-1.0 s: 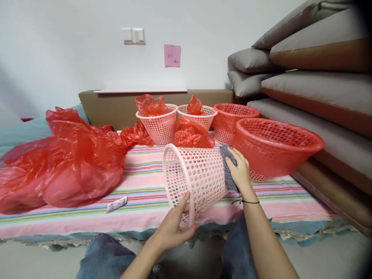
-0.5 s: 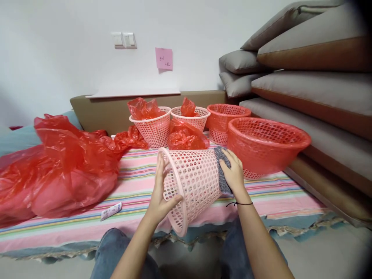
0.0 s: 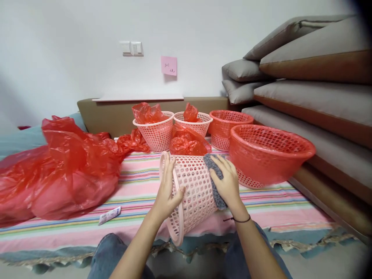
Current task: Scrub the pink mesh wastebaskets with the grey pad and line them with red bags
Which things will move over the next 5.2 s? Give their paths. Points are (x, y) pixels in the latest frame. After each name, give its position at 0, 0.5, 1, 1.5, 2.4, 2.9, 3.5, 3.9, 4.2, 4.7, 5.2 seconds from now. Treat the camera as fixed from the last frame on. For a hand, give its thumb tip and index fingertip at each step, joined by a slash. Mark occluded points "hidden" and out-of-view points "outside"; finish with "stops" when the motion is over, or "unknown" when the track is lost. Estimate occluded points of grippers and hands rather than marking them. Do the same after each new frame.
pink mesh wastebasket: (191, 192) (193, 199) (194, 196) (188, 185) (192, 187) (188, 192) (187, 185) (187, 185) (186, 184) (188, 183) (175, 186)
grey scrubbing pad: (216, 181) (199, 190) (210, 185) (213, 179) (227, 178) (195, 190) (211, 182) (215, 180) (215, 180) (219, 179) (219, 186)
left hand: (186, 185)/(175, 158) (186, 210)/(176, 179) (187, 213)/(180, 181) (180, 202)/(174, 178) (184, 216)/(187, 196) (191, 220)/(192, 205) (186, 231)/(185, 231) (182, 240)/(184, 240) (189, 222)/(192, 199) (176, 221)/(179, 210) (138, 191)/(138, 198)
right hand: (212, 168)/(211, 157) (196, 181)/(190, 164) (207, 174)/(202, 161) (213, 168)/(212, 157) (226, 168)/(225, 156) (192, 185)/(187, 168) (209, 174)/(207, 160) (214, 170)/(212, 157) (214, 170)/(214, 158) (218, 169)/(217, 158) (217, 175)/(214, 165)

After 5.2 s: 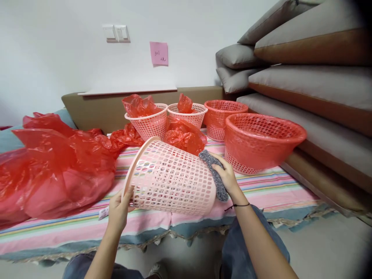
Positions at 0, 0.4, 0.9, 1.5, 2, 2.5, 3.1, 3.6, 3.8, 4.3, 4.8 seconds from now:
pink mesh wastebasket: (172, 178) (172, 180) (173, 174) (174, 174) (173, 185) (172, 185) (178, 170) (180, 173) (177, 172) (183, 175) (179, 172)
grey scrubbing pad: (214, 174) (216, 174) (209, 191) (211, 187) (218, 183) (214, 204) (213, 179) (216, 174) (213, 182) (231, 177) (245, 180)
left hand: (134, 186)/(135, 192) (135, 182)/(136, 191) (150, 160)/(150, 164) (137, 172)/(140, 187) (141, 163)/(140, 180) (139, 155)/(141, 175) (140, 173)/(146, 186) (144, 163)/(147, 181) (146, 157)/(149, 176) (163, 178)/(156, 175) (187, 215)/(190, 216)
right hand: (212, 164)/(209, 155) (214, 162)/(208, 156) (205, 191)/(203, 178) (212, 177)/(213, 164) (213, 171)/(209, 160) (212, 198)/(212, 183) (212, 170)/(212, 158) (217, 164)/(215, 153) (214, 175)/(214, 162) (238, 166)/(235, 160) (252, 170)/(251, 162)

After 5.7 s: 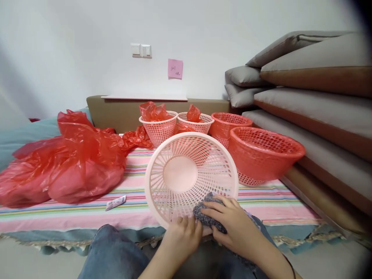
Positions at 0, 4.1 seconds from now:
grey scrubbing pad: (209, 212) (238, 198)
left hand: (198, 228)/(196, 226) (147, 50)/(156, 59)

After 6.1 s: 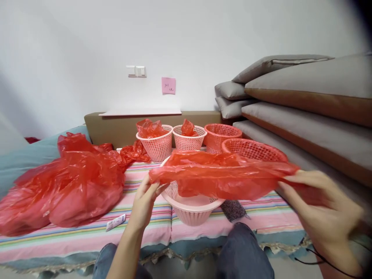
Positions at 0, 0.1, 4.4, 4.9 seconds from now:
red plastic bag: (221, 175) (210, 175) (202, 229) (207, 230)
left hand: (160, 179)/(161, 172) (155, 180)/(155, 174) (154, 179)/(154, 179) (151, 191)/(154, 191)
right hand: (271, 183)/(275, 177) (265, 183)/(267, 177) unknown

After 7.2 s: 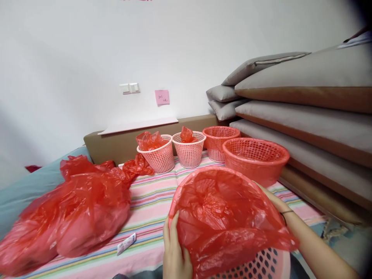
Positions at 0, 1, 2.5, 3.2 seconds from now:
pink mesh wastebasket: (228, 229) (216, 222) (207, 195) (207, 195)
red plastic bag: (224, 217) (215, 214) (206, 194) (207, 194)
left hand: (179, 248)/(176, 215) (182, 234)/(171, 208) (196, 221)/(166, 192) (196, 236)/(193, 231)

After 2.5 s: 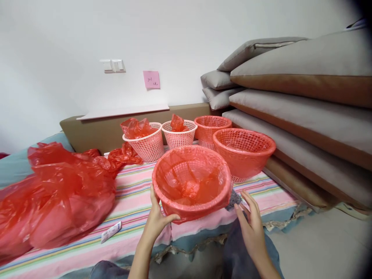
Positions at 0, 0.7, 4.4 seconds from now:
left hand: (180, 211)/(150, 183) (179, 224)/(177, 219) unknown
right hand: (234, 205)/(238, 193) (221, 212)/(224, 210) unknown

